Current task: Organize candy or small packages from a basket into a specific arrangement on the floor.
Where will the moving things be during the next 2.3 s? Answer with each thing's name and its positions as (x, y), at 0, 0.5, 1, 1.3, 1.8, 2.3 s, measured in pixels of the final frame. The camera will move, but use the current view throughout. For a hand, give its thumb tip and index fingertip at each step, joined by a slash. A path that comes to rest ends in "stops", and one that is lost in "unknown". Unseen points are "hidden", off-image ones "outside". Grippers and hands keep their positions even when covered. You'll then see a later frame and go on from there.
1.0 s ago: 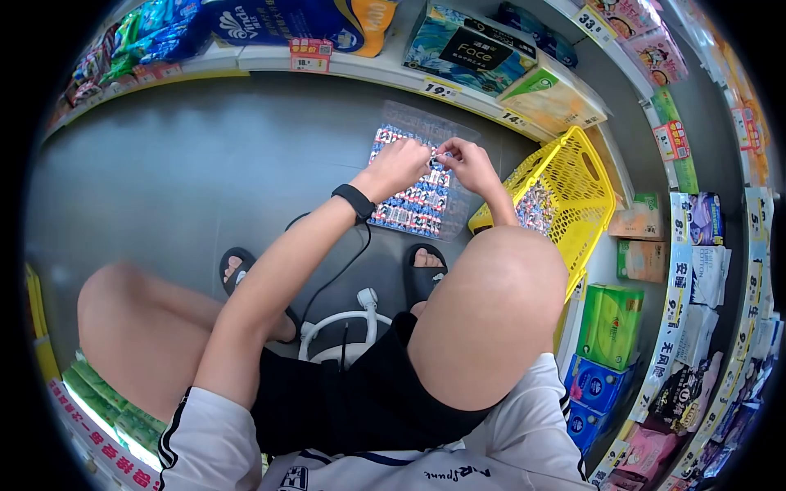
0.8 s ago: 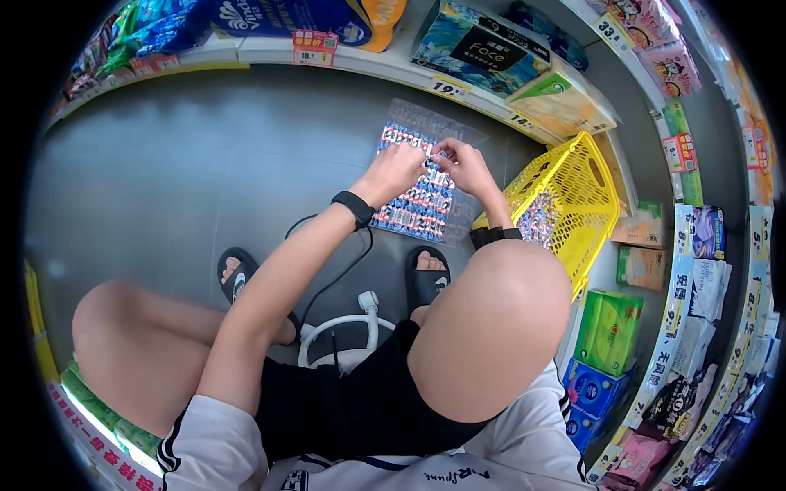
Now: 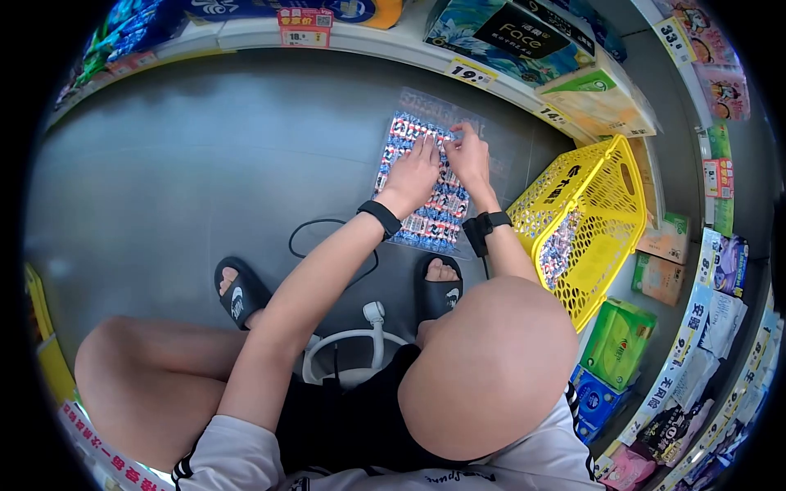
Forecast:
left hand: (426, 170)/(431, 144) (425, 170)/(430, 145) (423, 169)/(429, 150) (421, 167)/(431, 147) (455, 180)/(465, 177) (523, 264)/(537, 251)
right hand: (448, 140)/(454, 128) (447, 137)/(452, 127) (445, 141)/(446, 129) (447, 144)/(451, 129) (479, 181)/(477, 173) (552, 253)/(549, 246)

